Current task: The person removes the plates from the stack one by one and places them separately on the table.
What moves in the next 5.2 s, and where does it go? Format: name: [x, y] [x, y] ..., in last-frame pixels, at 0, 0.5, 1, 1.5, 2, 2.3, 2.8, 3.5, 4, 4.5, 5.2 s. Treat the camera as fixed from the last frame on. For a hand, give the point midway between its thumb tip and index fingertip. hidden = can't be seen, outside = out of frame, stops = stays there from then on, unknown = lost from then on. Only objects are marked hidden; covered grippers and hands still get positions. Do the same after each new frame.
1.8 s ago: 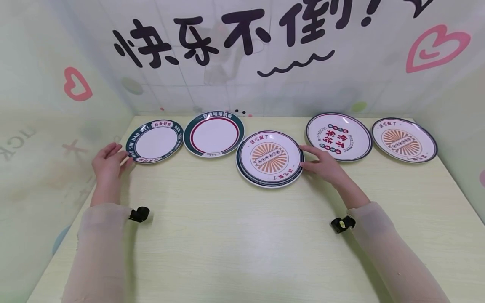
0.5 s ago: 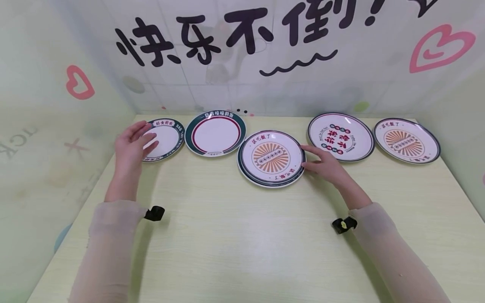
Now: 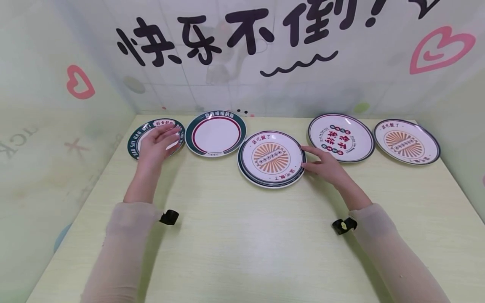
left hand: [169, 128] [189, 134] [204, 140] [215, 145] [226, 151] [230, 153] [231, 156] [234, 158] stops

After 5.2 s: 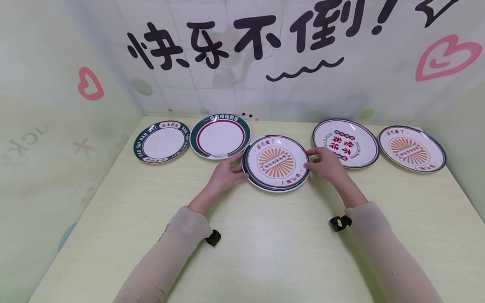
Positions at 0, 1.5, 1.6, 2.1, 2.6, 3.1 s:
white plate with orange sunburst pattern: [277, 162] [285, 162] [286, 162] [296, 161] [314, 159] [336, 159]
right hand: [299, 159] [307, 154] [308, 154] [318, 155] [339, 154] [363, 156]

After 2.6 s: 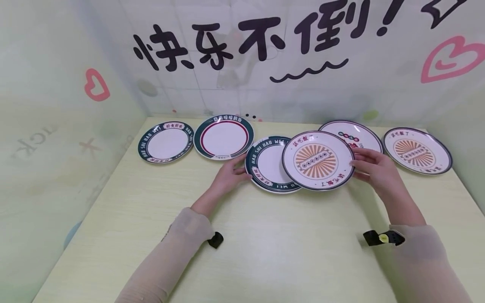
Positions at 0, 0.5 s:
white plate with orange sunburst pattern: [318, 160] [341, 161]
right hand: [343, 155] [368, 158]

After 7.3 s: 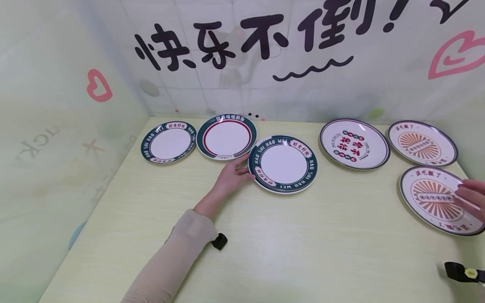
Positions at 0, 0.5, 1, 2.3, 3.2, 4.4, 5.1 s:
right hand: [452, 181] [430, 173] [408, 166] [366, 158] [336, 160] [307, 162] [307, 162]

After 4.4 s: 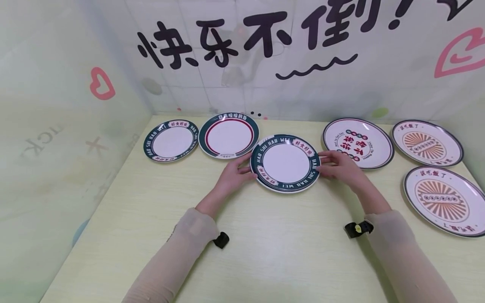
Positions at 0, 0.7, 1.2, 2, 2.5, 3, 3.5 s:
teal-rimmed plate with HAO SHI HAO WEI lettering: [285, 162] [285, 162] [286, 162] [295, 164] [307, 167] [330, 174] [350, 183]
right hand: [310, 161] [309, 161] [309, 161] [317, 159] [330, 160] [354, 168] [374, 177]

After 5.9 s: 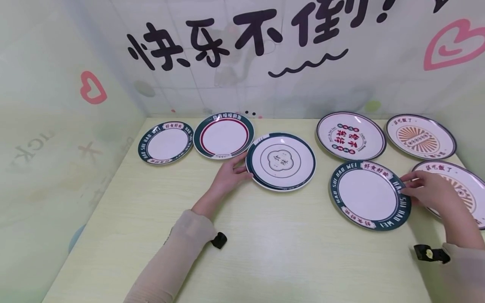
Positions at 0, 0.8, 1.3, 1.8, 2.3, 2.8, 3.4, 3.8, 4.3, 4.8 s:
right hand: [396, 186] [401, 174] [374, 157] [332, 155] [310, 159] [310, 161] [310, 161] [310, 162] stops

